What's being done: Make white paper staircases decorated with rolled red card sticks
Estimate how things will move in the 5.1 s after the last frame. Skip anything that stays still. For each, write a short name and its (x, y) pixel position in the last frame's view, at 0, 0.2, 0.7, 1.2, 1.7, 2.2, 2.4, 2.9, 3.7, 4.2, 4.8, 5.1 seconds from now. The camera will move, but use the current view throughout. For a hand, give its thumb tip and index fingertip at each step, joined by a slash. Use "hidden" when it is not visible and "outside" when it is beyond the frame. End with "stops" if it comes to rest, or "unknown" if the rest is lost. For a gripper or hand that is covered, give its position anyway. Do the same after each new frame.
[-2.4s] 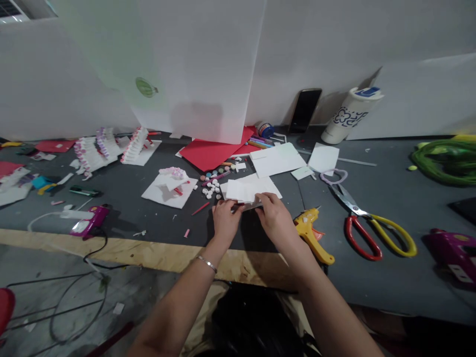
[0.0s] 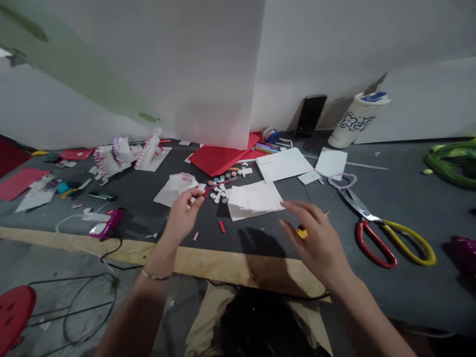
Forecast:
large white foam board: (164, 69) (164, 69) (151, 51) (172, 82) stops
scissors with red and yellow handles: (376, 225) (376, 225) (376, 225) (376, 225) (376, 225) (376, 225) (376, 225) (376, 225) (383, 228) (384, 243) (315, 274) (321, 264)
rolled red card stick: (205, 189) (184, 159) (161, 124) (177, 187) (224, 223) (244, 221) (250, 223) (256, 232) (259, 233) (252, 227) (258, 233) (264, 240)
left hand: (204, 197)/(204, 197) (184, 166)/(184, 166) (156, 130)/(159, 129) (175, 189)/(178, 189) (226, 226)/(227, 225) (248, 227)/(246, 226) (254, 224)/(251, 225) (258, 236)/(251, 233) (257, 236)/(257, 234) (255, 229)/(252, 234) (261, 238)/(255, 238) (268, 243)/(260, 241)
right hand: (287, 219)/(282, 203) (253, 160)/(271, 120) (233, 58)/(233, 61) (240, 100)/(246, 89) (260, 165)/(259, 151) (314, 245)/(312, 237) (322, 251)/(325, 238) (373, 247)/(376, 244) (380, 241)/(395, 232) (361, 242)/(372, 233) (308, 283)/(304, 264) (303, 273)/(302, 255)

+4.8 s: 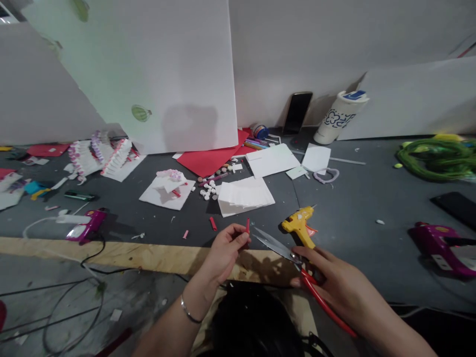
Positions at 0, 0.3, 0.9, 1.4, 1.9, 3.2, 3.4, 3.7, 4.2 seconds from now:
scissors with red and yellow handles: (301, 266) (306, 256) (279, 245) (294, 237) (298, 238) (303, 240) (303, 240) (298, 243) (290, 242)
rolled red card stick: (248, 229) (254, 236) (261, 246) (233, 209) stops
left hand: (251, 235)/(245, 234) (258, 239)/(250, 237) (255, 249)/(262, 250) (237, 212)/(239, 210) (236, 213)/(237, 210) stops
right hand: (295, 275)/(292, 256) (290, 266)/(290, 248) (269, 247)/(267, 232) (279, 239)/(279, 225) (282, 241)/(281, 225) (284, 244)/(283, 228) (284, 244)/(283, 229) (284, 246)/(284, 230) (282, 246)/(284, 235)

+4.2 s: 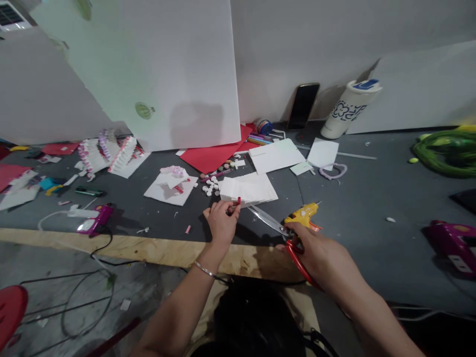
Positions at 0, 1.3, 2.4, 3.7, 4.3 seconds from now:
scissors with red and yellow handles: (290, 238) (290, 244) (303, 244) (309, 235) (315, 235)
rolled red card stick: (237, 202) (248, 212) (272, 215) (282, 210) (289, 209)
left hand: (236, 207)/(237, 208) (245, 219)/(244, 218) (270, 223)/(266, 223) (281, 216)/(277, 218) (290, 214)/(285, 216)
right hand: (283, 242)/(286, 231) (284, 250)/(283, 238) (298, 253)/(296, 238) (297, 238)/(302, 234) (301, 238)/(303, 233)

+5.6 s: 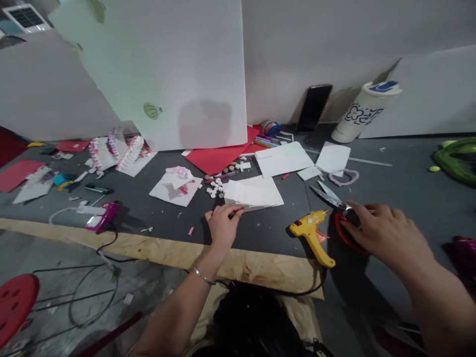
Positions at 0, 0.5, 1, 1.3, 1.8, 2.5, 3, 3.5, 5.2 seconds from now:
rolled red card stick: (237, 211) (237, 209) (238, 209) (238, 209) (238, 209) (250, 219) (260, 233) (272, 253) (259, 225)
left hand: (240, 211)/(242, 211) (241, 207)/(242, 207) (240, 208)/(242, 206) (240, 207)/(242, 207) (239, 206)/(241, 207) (248, 224)/(251, 220) (262, 238)/(263, 238) (273, 256)/(272, 259) (265, 228)/(259, 230)
right hand: (344, 218)/(349, 204) (273, 208)/(266, 200) (251, 204)/(249, 201) (251, 204)/(250, 202) (251, 204)/(249, 202) (255, 221)/(249, 219) (268, 234)/(268, 239) (298, 249)/(285, 242) unknown

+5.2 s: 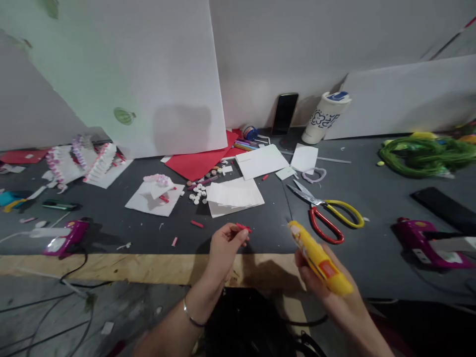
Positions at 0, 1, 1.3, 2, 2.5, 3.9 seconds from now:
yellow glue gun: hidden (294, 276) (298, 273) (281, 231) (277, 227) (277, 227)
rolled red card stick: (244, 229) (250, 234) (250, 234) (251, 239) (251, 242) (244, 243)
left hand: (250, 231)/(244, 234) (254, 240)/(251, 239) (255, 241)/(252, 240) (257, 244)/(250, 246) (259, 246)/(252, 249) (253, 247)/(247, 252)

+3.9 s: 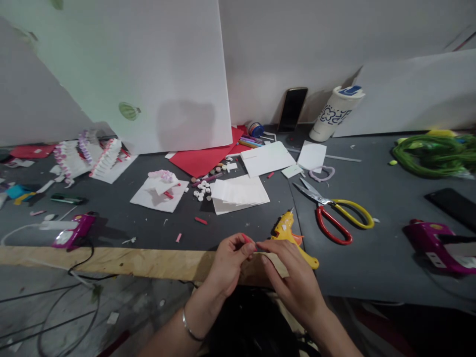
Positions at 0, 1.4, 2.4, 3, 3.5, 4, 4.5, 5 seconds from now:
yellow glue gun: (286, 231) (286, 231) (334, 255) (301, 273) (293, 273) (291, 275) (295, 283) (289, 290)
rolled red card stick: (248, 241) (226, 213) (237, 234) (243, 232) (244, 234) (243, 233) (229, 220) (239, 226)
left hand: (258, 245)/(251, 250) (228, 217)/(230, 215) (236, 236)/(242, 232) (238, 236)/(247, 230) (238, 238)/(247, 231) (237, 235)/(247, 230) (232, 220)/(229, 221) (241, 226)/(238, 233)
right hand: (266, 258)/(258, 249) (245, 213)/(243, 208) (304, 251)/(304, 231) (291, 276)/(291, 231) (280, 283)/(289, 230) (279, 287)/(289, 232) (281, 297)/(293, 232) (269, 303)/(287, 234)

